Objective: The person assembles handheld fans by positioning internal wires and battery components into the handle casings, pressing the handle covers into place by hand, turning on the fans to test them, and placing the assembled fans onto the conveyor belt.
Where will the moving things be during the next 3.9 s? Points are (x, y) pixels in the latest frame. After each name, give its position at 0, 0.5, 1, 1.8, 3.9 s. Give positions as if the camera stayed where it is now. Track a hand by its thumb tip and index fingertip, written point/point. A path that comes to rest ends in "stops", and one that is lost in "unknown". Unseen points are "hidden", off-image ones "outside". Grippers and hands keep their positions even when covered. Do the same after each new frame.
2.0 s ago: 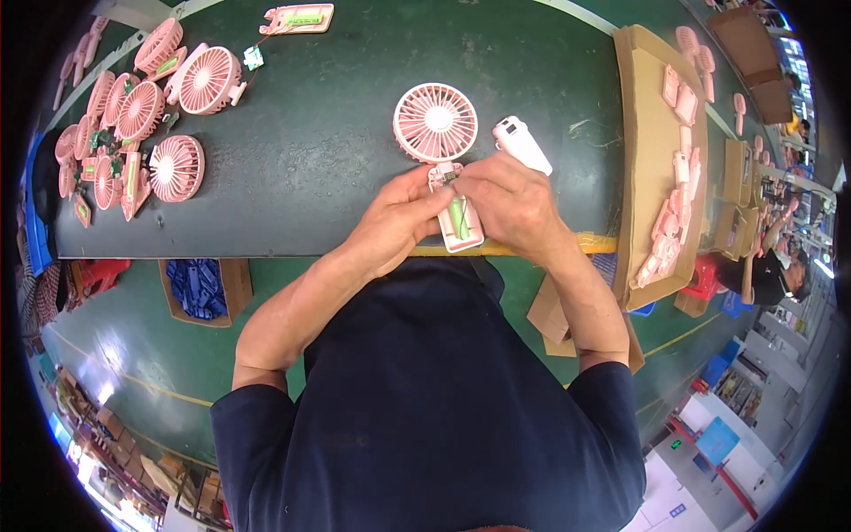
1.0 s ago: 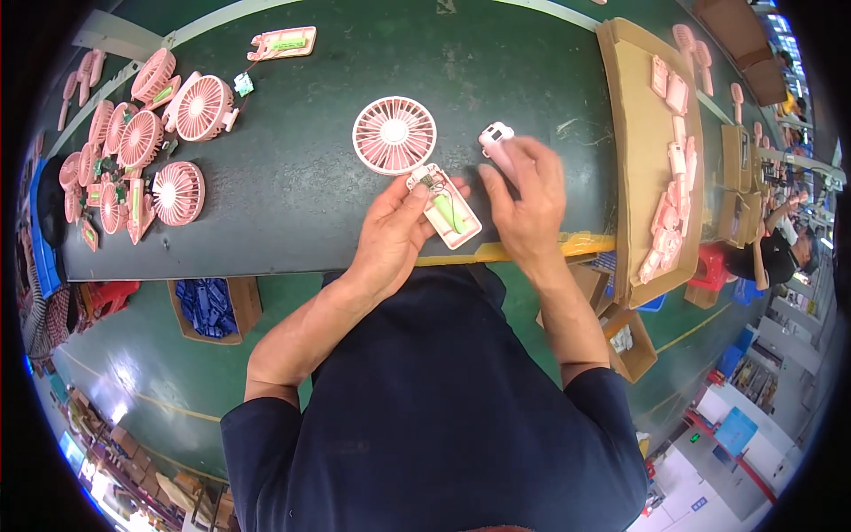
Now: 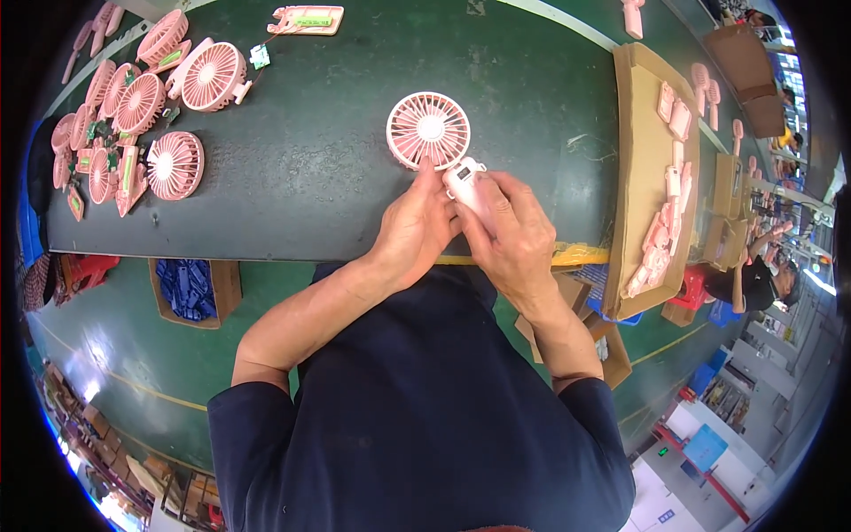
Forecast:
pink handheld fan with battery handle: (435, 145) (434, 144) (442, 150) (441, 150) outside
pink handle cover with display window: (472, 190) (471, 192) (476, 218) (477, 221) outside
pink handheld fan with battery handle: (217, 76) (217, 76) (217, 76) (217, 76) (320, 90)
left hand: (421, 155)/(473, 162) (441, 169)/(470, 168) (443, 178)/(469, 179) (441, 183)/(464, 180) (340, 133)/(313, 78)
right hand: (469, 209)/(484, 178) (464, 210)/(477, 179) (464, 217)/(460, 228) (465, 200)/(463, 216) (461, 108)/(459, 96)

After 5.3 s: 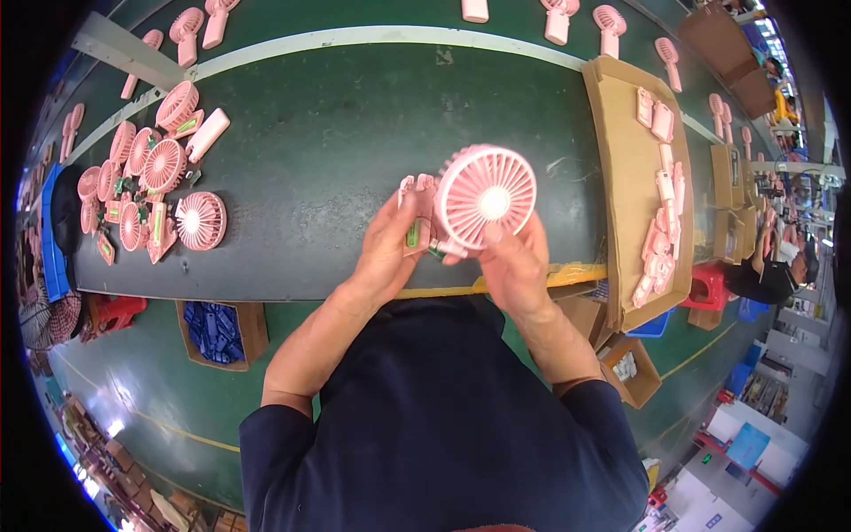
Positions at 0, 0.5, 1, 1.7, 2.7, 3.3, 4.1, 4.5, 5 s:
pink handheld fan with battery handle: (475, 206) (460, 193) (447, 201) (430, 198) stops
left hand: (410, 193)/(435, 188) (449, 239)/(455, 224) (439, 234)/(454, 237) (421, 217)/(446, 227) (421, 220)/(444, 226) (428, 219)/(451, 226) (431, 220)/(454, 228) stops
right hand: (488, 220)/(479, 173) (467, 198)/(475, 172) (449, 206)/(454, 178) (462, 227)/(464, 208) (453, 254)/(449, 246) (459, 237)/(458, 231) (461, 243)/(458, 234) (454, 235)/(453, 220) (451, 238)/(449, 219)

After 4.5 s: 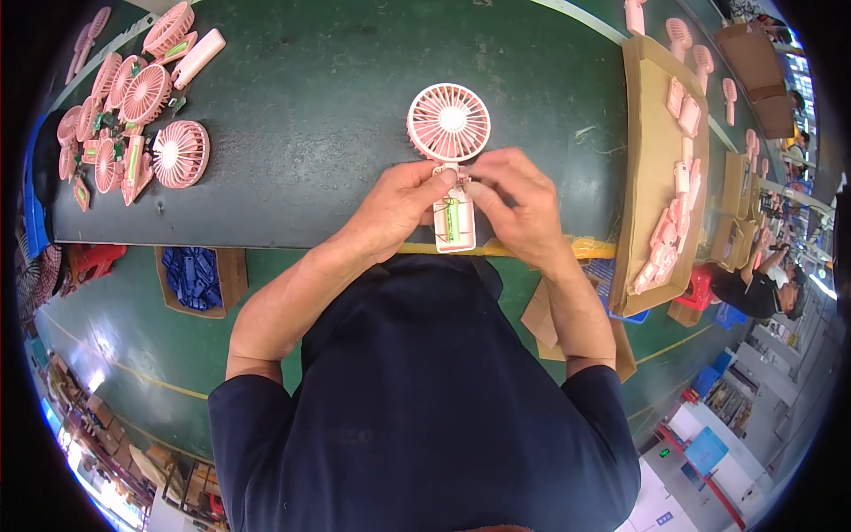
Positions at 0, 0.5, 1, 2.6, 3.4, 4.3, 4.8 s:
pink handheld fan with battery handle: (449, 140) (451, 138) (450, 139) (419, 119) (425, 124) (425, 114) (415, 114)
pink handle cover with display window: hidden hidden hidden hidden hidden (697, 176) (522, 163)
left hand: (452, 170)/(468, 181) (453, 171)/(470, 176) (457, 177)/(473, 180) (436, 149)/(455, 143) (436, 158)/(452, 152) (439, 141)/(456, 144) (431, 140)/(450, 142)
right hand: (473, 189)/(474, 172) (468, 192)/(468, 170) (476, 190)/(474, 167) (453, 188)/(457, 179) (464, 169)/(457, 139) (681, 174)/(694, 161) (537, 190)/(560, 167)

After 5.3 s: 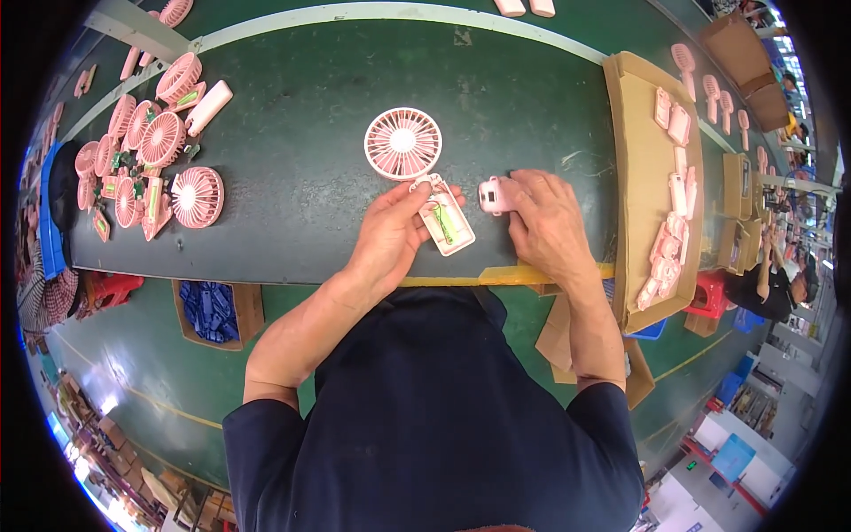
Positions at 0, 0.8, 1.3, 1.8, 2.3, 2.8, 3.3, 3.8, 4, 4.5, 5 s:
pink handheld fan with battery handle: (411, 158) (419, 161) (428, 165) (432, 165) (440, 171) (443, 167) (431, 175) (443, 178) stops
left hand: (425, 181)/(444, 183) (431, 190)/(452, 189) (432, 198)/(455, 193) (428, 207)/(436, 201) (444, 220)/(450, 207) (432, 211)/(437, 200) (426, 204)/(444, 208) (431, 205)/(451, 211) stops
right hand: (522, 215)/(506, 183) (502, 211)/(508, 182) (462, 217)/(460, 204) (471, 218)/(472, 205) (461, 225)/(460, 214) (463, 218)/(463, 207) (457, 217)/(458, 205) (466, 220)/(465, 207) (466, 225)/(462, 216) stops

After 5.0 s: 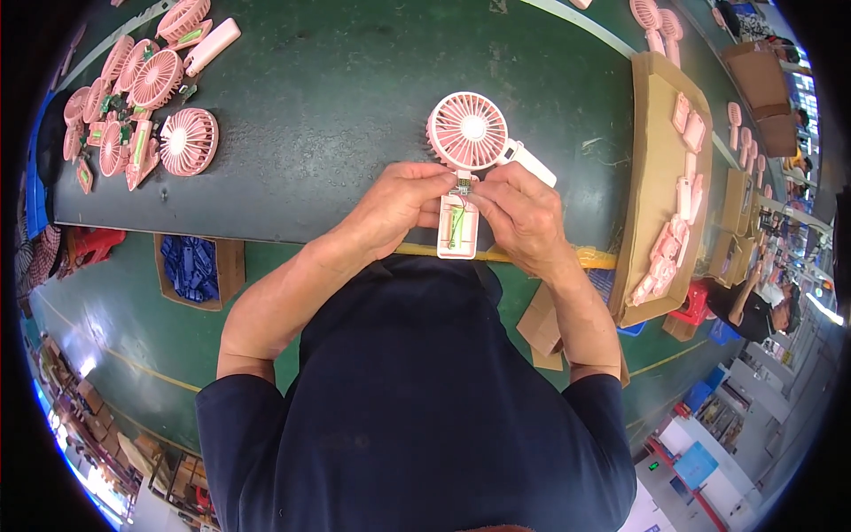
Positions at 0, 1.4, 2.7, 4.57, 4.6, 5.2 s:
pink handheld fan with battery handle: (465, 149) (460, 146) (448, 134) (436, 129) stops
left hand: (453, 172)/(470, 182) (464, 179)/(474, 180) (454, 172)/(467, 166) (445, 165)/(463, 159) stops
right hand: (478, 197)/(479, 189) (475, 191)/(479, 176) (472, 210)/(470, 206) (461, 171)/(459, 159) (460, 172)/(458, 160) (467, 168)/(462, 161)

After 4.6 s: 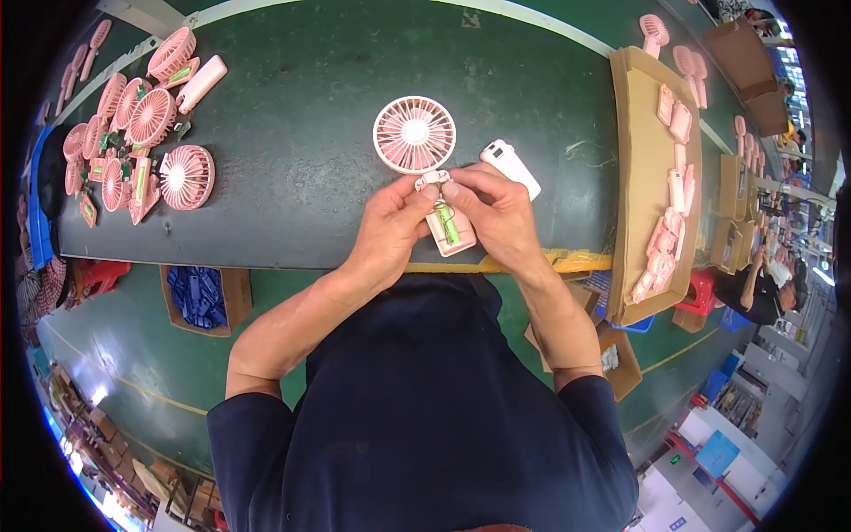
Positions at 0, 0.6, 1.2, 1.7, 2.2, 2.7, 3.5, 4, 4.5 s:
pink handheld fan with battery handle: (420, 150) (421, 151) (421, 149) (433, 152) (434, 153) (434, 152) (444, 155) (434, 150) (436, 155)
pink handle cover with display window: (511, 169) (511, 169) (510, 171) (525, 164) (474, 206) (465, 203) (470, 212) (462, 201) (464, 216)
left hand: (431, 185)/(448, 177) (429, 183)/(447, 177) (429, 179)/(449, 178) (421, 166)/(459, 167) (423, 168)/(468, 169) (422, 169)/(467, 168) (453, 191)/(471, 182) (445, 182)/(466, 174) (443, 191)/(464, 178)
right hand: (446, 189)/(443, 178) (452, 185)/(447, 178) (513, 189)/(533, 157) (524, 185)/(542, 158) (481, 230)/(496, 197) (476, 228)/(485, 193) (465, 228)/(487, 195) (460, 230)/(476, 193) (460, 230)/(467, 217)

